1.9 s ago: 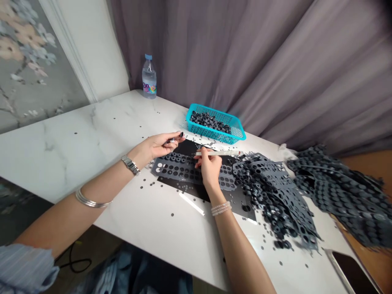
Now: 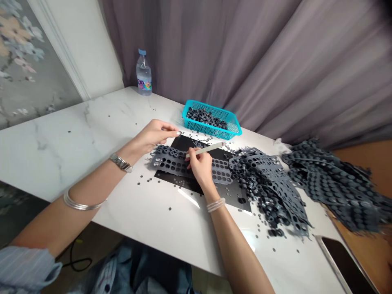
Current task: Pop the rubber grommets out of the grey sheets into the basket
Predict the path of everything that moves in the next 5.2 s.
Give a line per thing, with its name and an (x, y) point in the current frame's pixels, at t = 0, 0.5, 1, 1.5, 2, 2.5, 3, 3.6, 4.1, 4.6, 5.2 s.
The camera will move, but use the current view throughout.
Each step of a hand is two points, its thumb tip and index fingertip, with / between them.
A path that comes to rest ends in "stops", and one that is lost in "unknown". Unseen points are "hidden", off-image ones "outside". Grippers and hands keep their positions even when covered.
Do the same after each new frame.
white pen-shaped tool: (207, 149) (216, 150) (215, 151) (216, 151) (218, 151) (218, 151) (211, 145) (201, 144) (197, 143) (203, 145) (198, 142)
handful of black rubber grommets: (178, 133) (173, 135) (172, 137) (183, 137) (202, 117) hidden hidden hidden hidden hidden hidden
left hand: (180, 135)/(180, 134) (178, 131)/(178, 130) (177, 131)/(178, 129) (201, 130)/(195, 129) (206, 115)/(212, 106) (197, 74)/(192, 89) (175, 149)/(179, 149) (175, 151)/(179, 155) stops
right hand: (190, 147)/(187, 155) (202, 144)/(197, 149) (201, 144)/(196, 149) (204, 144)/(198, 148) (209, 143)/(201, 147) (209, 143)/(201, 147) (196, 141)/(191, 148) (186, 144)/(182, 152) stops

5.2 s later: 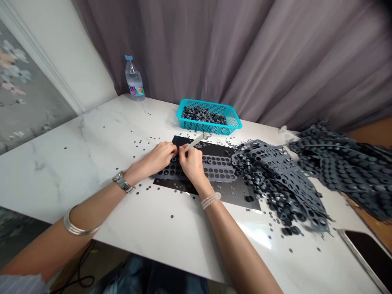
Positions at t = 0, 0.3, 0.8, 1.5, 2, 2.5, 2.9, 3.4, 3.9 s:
white pen-shaped tool: (195, 142) (198, 144) (198, 144) (195, 145) (200, 146) (213, 146) (206, 146) (197, 148) (195, 148)
handful of black rubber grommets: hidden hidden hidden hidden (162, 135) (168, 135) (158, 145) (171, 157) hidden
left hand: (172, 153)/(176, 158) (174, 153)/(177, 157) (173, 154)/(176, 156) (173, 153)/(174, 159) (164, 135)/(164, 133) (166, 136)/(165, 134) (159, 135)/(158, 132) (173, 159)/(180, 158) (173, 159)/(178, 163)
right hand: (181, 146)/(178, 154) (183, 145)/(179, 153) (181, 145)/(179, 152) (180, 147)/(177, 154) (186, 143)/(181, 150) (197, 140)/(191, 146) (191, 142)/(186, 150) (181, 148)/(179, 157) (180, 150)/(178, 159)

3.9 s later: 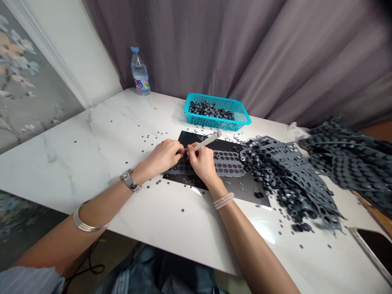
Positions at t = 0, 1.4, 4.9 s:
white pen-shaped tool: (205, 143) (219, 142) (220, 140)
left hand: (182, 154)/(186, 158) (175, 131)/(174, 129) (203, 129)/(201, 125)
right hand: (189, 145)/(187, 154) (202, 138)/(197, 144) (209, 135)/(201, 142)

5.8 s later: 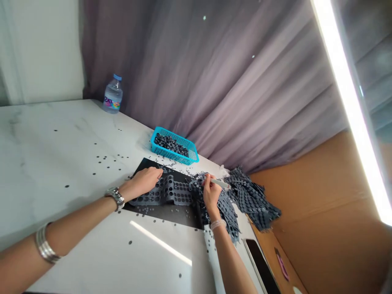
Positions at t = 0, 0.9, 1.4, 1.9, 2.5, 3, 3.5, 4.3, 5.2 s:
white pen-shaped tool: (217, 182) (187, 228) (174, 174) (168, 175) (164, 173) (169, 175) (164, 173) (186, 176) (169, 169)
grey perforated rubber sheet: (165, 191) (157, 191) (157, 191) stops
left hand: (155, 177)/(157, 179) (143, 174)/(145, 172) (140, 183)/(145, 182) (140, 183)/(143, 186) (142, 179)/(142, 185) (140, 180)/(142, 185) (144, 173)/(146, 175) (148, 163)/(147, 163) (143, 177)/(147, 179)
right hand: (208, 175)/(204, 178) (186, 195)/(183, 189) (161, 171)/(156, 176) (154, 174)/(149, 182) (152, 175)/(148, 184) (155, 174)/(149, 181) (152, 176)/(147, 183) (175, 170)/(168, 172) (156, 169)/(151, 174)

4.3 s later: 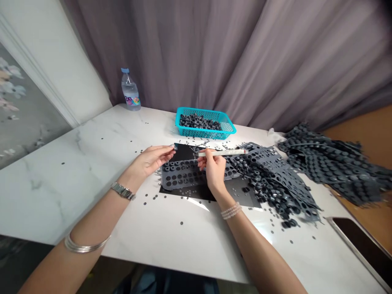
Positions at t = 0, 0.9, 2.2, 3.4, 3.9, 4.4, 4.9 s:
white pen-shaped tool: (223, 153) (202, 149) (198, 149) (196, 150) (197, 151) (193, 151) (206, 151)
handful of black rubber grommets: (174, 147) hidden (171, 144) hidden hidden (161, 140) (164, 144)
left hand: (177, 148)/(177, 148) (178, 163)/(182, 163) (175, 146)/(175, 145) (175, 162)/(177, 166) (172, 163)/(175, 164) (166, 140)/(165, 141) (166, 140)/(165, 137)
right hand: (207, 148)/(201, 152) (188, 152)/(185, 158) (186, 153)/(183, 160) (183, 154)/(180, 160) (183, 154)/(180, 160) (181, 155)/(178, 161) (191, 149)/(186, 155)

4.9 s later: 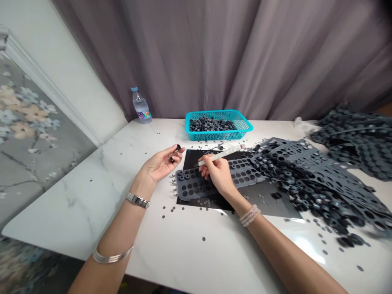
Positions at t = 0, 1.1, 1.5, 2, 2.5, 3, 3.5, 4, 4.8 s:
white pen-shaped tool: (220, 155) (211, 159) (211, 160) (218, 157) (216, 155) (205, 157) (205, 157) (204, 157) (198, 157)
left hand: (176, 149)/(175, 146) (187, 177)/(193, 178) (188, 176)/(193, 179) (182, 154)/(181, 156) (169, 148)/(168, 145) (177, 172)/(182, 171) (181, 174)/(186, 173) (179, 171)/(184, 171) (174, 156)/(174, 154)
right hand: (203, 155)/(199, 162) (196, 166)/(194, 174) (195, 166)/(194, 175) (201, 160)/(197, 166) (199, 155)/(196, 161) (190, 162)/(188, 168) (190, 162)/(188, 169) (190, 163)/(187, 169) (187, 164)/(185, 172)

